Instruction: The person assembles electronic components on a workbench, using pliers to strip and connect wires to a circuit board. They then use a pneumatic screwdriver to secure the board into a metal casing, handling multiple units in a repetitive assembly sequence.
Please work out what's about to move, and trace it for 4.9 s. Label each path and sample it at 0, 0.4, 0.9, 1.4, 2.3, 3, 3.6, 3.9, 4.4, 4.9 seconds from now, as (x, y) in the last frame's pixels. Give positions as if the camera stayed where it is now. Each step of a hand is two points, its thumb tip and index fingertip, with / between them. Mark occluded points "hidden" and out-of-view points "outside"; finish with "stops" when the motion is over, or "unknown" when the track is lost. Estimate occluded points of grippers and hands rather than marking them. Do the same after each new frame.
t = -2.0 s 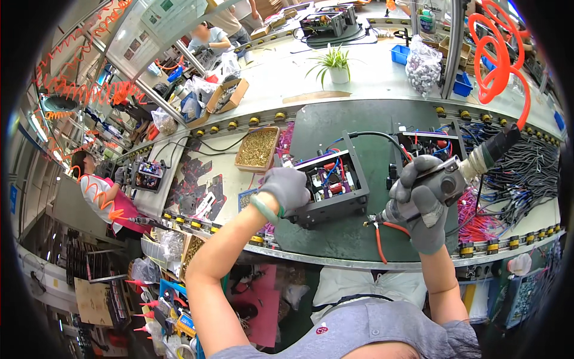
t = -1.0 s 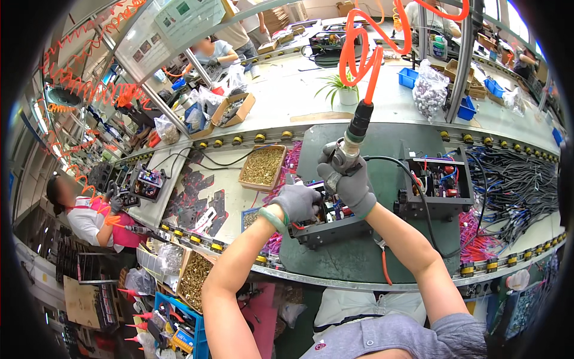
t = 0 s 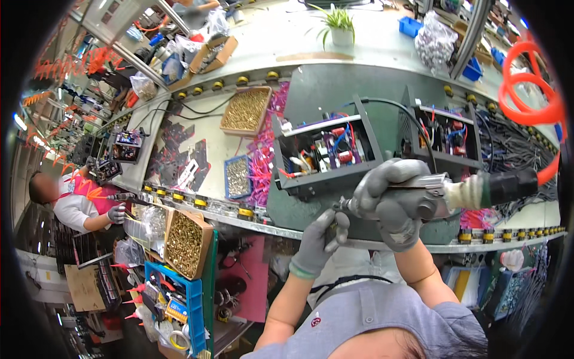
pneumatic screwdriver: (425, 198) (443, 208) (446, 203) (460, 196) (464, 187) (379, 145) (337, 136) (452, 203) (495, 234) (510, 245)
left hand: (327, 215)/(344, 214) (329, 208)/(342, 208) (334, 203)/(351, 205) (299, 162)/(294, 167) (300, 175)/(295, 173) (308, 180)/(303, 176) (309, 161)/(307, 150) (288, 214)/(296, 206) (402, 209)/(406, 219) (415, 211)/(425, 212)
right hand: (388, 213)/(389, 166) (416, 220)/(419, 174) (436, 202)/(440, 162) (455, 196)/(456, 152) (450, 185)/(456, 149) (335, 160)/(346, 130) (304, 157)/(304, 130) (415, 216)/(427, 175) (480, 238)/(489, 204) (498, 259)/(507, 226)

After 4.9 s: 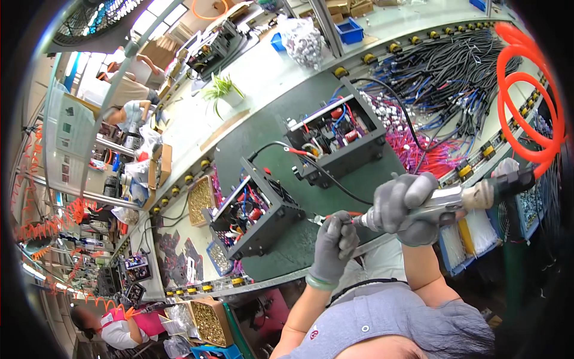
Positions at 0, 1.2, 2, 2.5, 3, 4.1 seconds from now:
pneumatic screwdriver: (435, 206) (449, 182) (441, 180) (425, 177) (431, 168) (410, 107)
left hand: (333, 222)/(348, 214) (316, 129)/(321, 127) (306, 146)/(310, 142) (322, 128)/(318, 125) (313, 147)/(318, 136) (312, 143)/(314, 137)
right hand: (424, 232)/(413, 190) (435, 175)/(439, 152) (426, 175)/(430, 154) (406, 177)/(410, 155) (415, 162)/(419, 142) (384, 91)/(390, 84)

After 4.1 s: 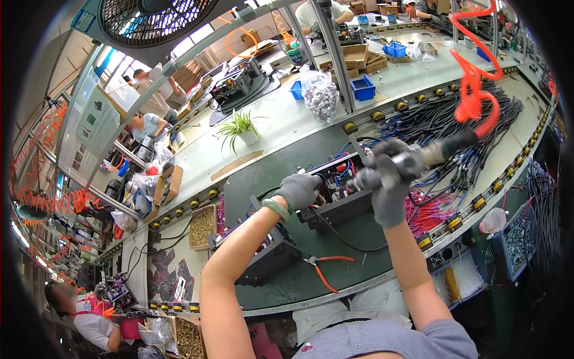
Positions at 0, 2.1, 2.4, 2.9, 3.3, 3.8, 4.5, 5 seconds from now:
pneumatic screwdriver: (401, 167) (357, 140) (354, 139) (321, 138) (397, 225) (407, 230) (416, 235) (417, 231)
left hand: (314, 192)/(317, 186) (317, 192)/(317, 189) (317, 192)/(318, 188) (267, 218)/(271, 205) (328, 242)/(340, 242) (327, 227)/(342, 230) (320, 236)/(338, 243) (306, 222)/(305, 214)
right hand: (380, 153)/(387, 146) (332, 144)/(339, 134) (326, 145)/(331, 136) (302, 156)/(304, 143) (369, 237)/(372, 197) (391, 237)/(399, 202) (406, 256)/(403, 214) (423, 228)/(422, 196)

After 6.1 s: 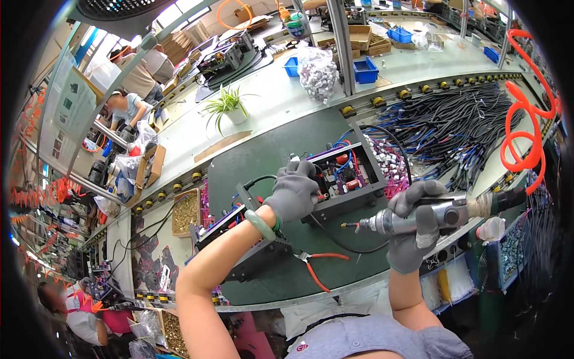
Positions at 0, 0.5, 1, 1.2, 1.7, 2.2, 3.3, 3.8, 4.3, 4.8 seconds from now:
pneumatic screwdriver: (436, 215) (401, 170) (359, 168) (324, 157) (359, 168) (362, 167) (348, 114) (317, 168) (289, 168) (389, 175)
black metal casing with circuit board: (239, 240) (239, 240) (239, 240) (239, 240) (239, 240) (239, 240) (239, 240) (234, 230) (193, 228) (195, 248)
black metal casing with circuit board: (341, 179) (336, 175) (335, 175) (335, 181) (330, 183) (328, 186) (324, 193) (324, 193) (324, 193) (338, 157)
left hand: (313, 198)/(312, 195) (319, 203)/(318, 199) (324, 199)/(325, 185) (324, 196)/(324, 172) (325, 192)/(325, 188) (324, 185)/(320, 163) (226, 221)/(208, 198) (199, 219)/(195, 207) (177, 251)/(167, 250) (246, 269)/(215, 270)
right hand: (426, 211)/(430, 181) (379, 165)/(389, 147) (320, 175)/(327, 159) (301, 173)/(306, 150) (344, 187)/(330, 167) (338, 169)/(333, 158) (316, 140)/(316, 120) (304, 153)/(300, 161) (278, 170)/(278, 170) (383, 166)/(378, 171)

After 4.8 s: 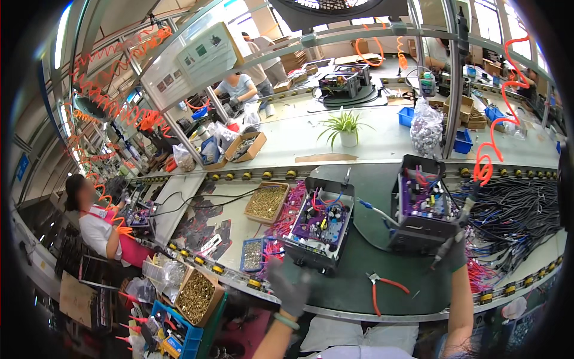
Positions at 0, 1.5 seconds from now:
pneumatic screwdriver: (453, 235) (384, 313)
left hand: (309, 269)/(283, 257) (252, 257)/(250, 257)
right hand: (451, 226)/(445, 229) (379, 300)/(372, 303)

